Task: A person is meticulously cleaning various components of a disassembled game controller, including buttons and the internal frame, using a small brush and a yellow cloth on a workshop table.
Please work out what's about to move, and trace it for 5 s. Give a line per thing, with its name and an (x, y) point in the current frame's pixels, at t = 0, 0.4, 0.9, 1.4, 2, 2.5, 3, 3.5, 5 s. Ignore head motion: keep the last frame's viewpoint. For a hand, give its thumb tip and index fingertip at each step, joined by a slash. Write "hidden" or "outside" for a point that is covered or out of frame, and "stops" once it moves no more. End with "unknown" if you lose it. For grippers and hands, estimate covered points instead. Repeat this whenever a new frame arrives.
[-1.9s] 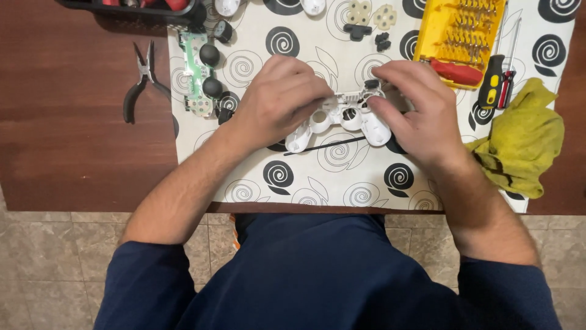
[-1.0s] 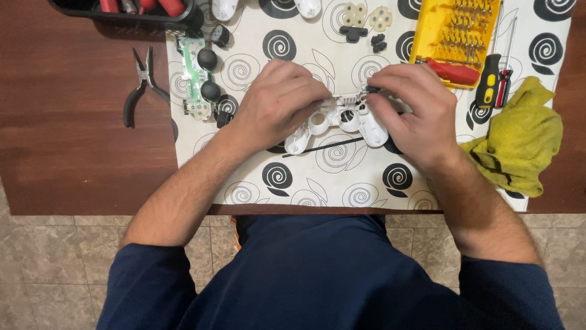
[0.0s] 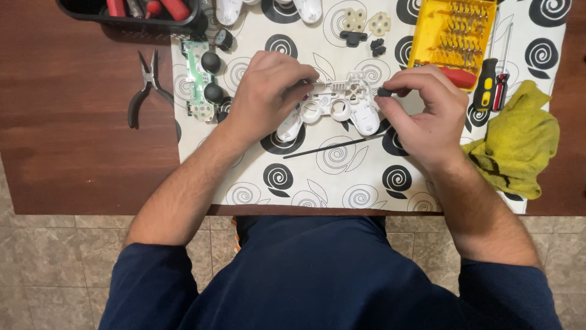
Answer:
white controller front shell with coloured buttons: (326, 103) (326, 99) (329, 99) (329, 91) stops
small black controller shoulder button: (385, 92) (382, 92) (358, 120) (354, 132) (353, 134) (352, 133) (349, 127) (338, 120) (329, 113)
thin black paintbrush: (337, 146) (337, 146) (337, 146) hidden hidden hidden hidden (321, 147) (435, 136)
left hand: (319, 89)/(312, 79) (309, 86)/(309, 77) (347, 123)/(349, 100) (349, 136)/(354, 122) (351, 137)/(354, 126) (348, 134)/(352, 123) (349, 138)/(354, 113) (336, 134)/(343, 105) (328, 128)/(332, 98)
right hand: (381, 90)/(388, 85) (378, 92)/(382, 87) (356, 116)/(358, 114) (352, 128)/(358, 127) (355, 126)/(358, 132) (353, 128)/(358, 137) (357, 129)/(357, 134) (338, 137)/(336, 140) (387, 135)/(375, 123)

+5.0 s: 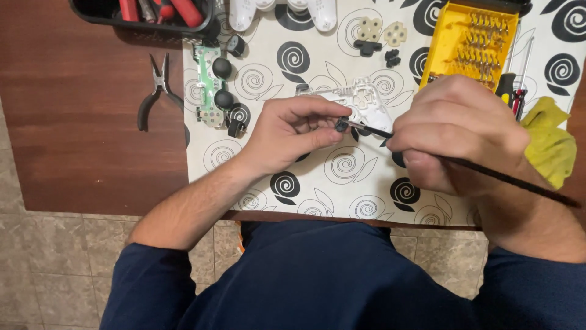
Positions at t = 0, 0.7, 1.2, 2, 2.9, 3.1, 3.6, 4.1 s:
small black controller shoulder button: (342, 125) (340, 121) (341, 120) (338, 117) stops
thin black paintbrush: (453, 160) (468, 150) (464, 162) (464, 142) stops
right hand: (403, 157)/(390, 142) (422, 133)/(406, 134) (401, 131)/(393, 140) (401, 120)/(396, 126) (396, 119)/(388, 129) (398, 119)/(388, 129) (403, 119)/(390, 131) (399, 115)/(390, 127)

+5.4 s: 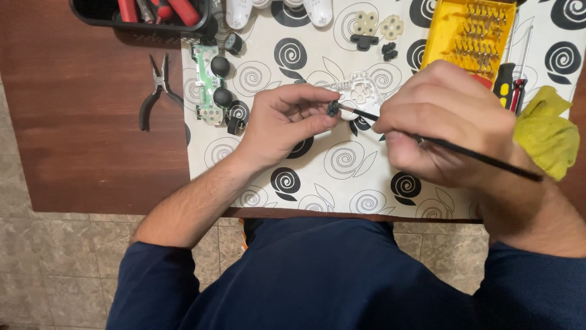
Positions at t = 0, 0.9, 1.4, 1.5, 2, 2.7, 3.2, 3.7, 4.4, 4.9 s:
thin black paintbrush: (438, 141) (442, 140) (446, 136) (441, 136) (428, 140) (463, 121) (448, 132) (453, 126) stops
right hand: (384, 111)/(378, 124) (386, 111)/(377, 126) (390, 108)/(378, 123) (382, 119)/(377, 121) (377, 114)/(371, 123) (405, 101)/(396, 112) (393, 105)/(383, 116) stops

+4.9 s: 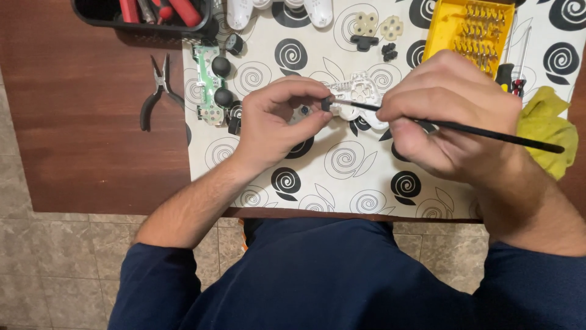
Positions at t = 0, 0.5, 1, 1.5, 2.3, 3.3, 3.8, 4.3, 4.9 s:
small black controller shoulder button: (326, 105) (328, 106) (328, 102) (328, 103) (327, 105) (329, 87) (367, 57) (376, 56) (378, 51)
thin black paintbrush: (448, 125) (445, 126) (445, 124) (460, 106) (442, 113) (508, 83) (525, 71) stops
left hand: (329, 113)/(327, 92) (331, 114)/(329, 94) (329, 113)/(328, 89) (329, 114)/(327, 91) (330, 111)/(331, 94) (339, 95)/(335, 82) (368, 62)/(373, 54) (372, 56)/(378, 58) (368, 50)/(363, 62)
right hand: (393, 100)/(382, 111) (393, 102)/(381, 114) (393, 102)/(381, 116) (407, 82)/(396, 93) (390, 93)/(381, 104) (478, 80)/(468, 78) (502, 66)/(492, 66) (497, 66)/(488, 65) (489, 66)/(481, 66)

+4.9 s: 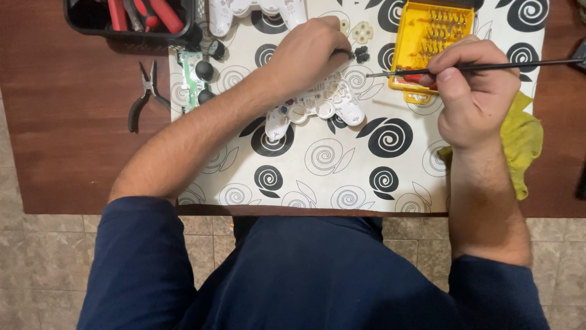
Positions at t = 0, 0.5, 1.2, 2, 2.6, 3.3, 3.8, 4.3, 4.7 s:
thin black paintbrush: (476, 67) (449, 79) (340, 136) (347, 125) (364, 106) (385, 132) (394, 130) (401, 124) (395, 129)
small black controller shoulder button: hidden hidden (277, 84) (276, 78) (292, 102) (302, 102) (304, 102) (308, 105) (309, 105)
left hand: (342, 54)/(338, 66) (310, 48)/(313, 40) (281, 92)/(281, 75) (283, 83)/(280, 67) (296, 106)/(283, 86) (303, 108)/(289, 80) (304, 107)/(289, 82) (311, 112)/(307, 98) (313, 115)/(303, 94)
right hand: (445, 63)/(439, 64) (420, 77)/(415, 71) (328, 148)/(322, 139) (328, 132)/(326, 122) (357, 105)/(347, 101) (365, 125)/(358, 124) (378, 122)/(367, 126) (379, 117)/(369, 120) (371, 120)/(362, 122)

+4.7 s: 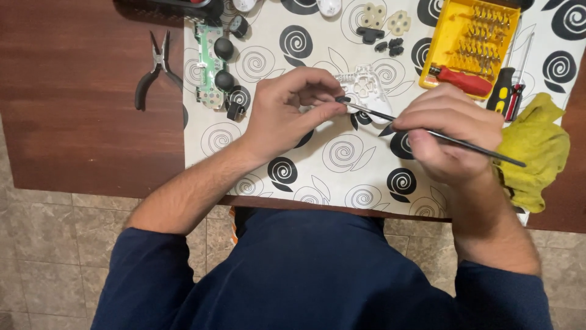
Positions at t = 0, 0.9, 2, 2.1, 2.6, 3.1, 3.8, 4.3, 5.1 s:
thin black paintbrush: (435, 134) (431, 129) (422, 136) (422, 133) (430, 109) (574, 29) (540, 84) (550, 80) (562, 86)
small black controller shoulder button: (342, 99) (340, 100) (342, 95) (343, 94) (342, 82) (373, 13) (377, 25) (380, 32) (382, 39)
left hand: (345, 110)/(338, 87) (346, 106)/(348, 98) (340, 98)/(350, 89) (339, 100)/(349, 87) (339, 84)/(349, 69) (367, 29)/(367, 3) (369, 38)/(381, 3) (376, 49)/(385, 11) (377, 52)/(393, 22)
right hand: (409, 121)/(398, 122) (404, 125)/(392, 105) (389, 122)/(376, 115) (389, 119)/(375, 113) (389, 96)/(379, 90) (462, 22)/(481, 14) (443, 43)/(448, 44) (446, 42)/(453, 41) (448, 44)/(451, 38)

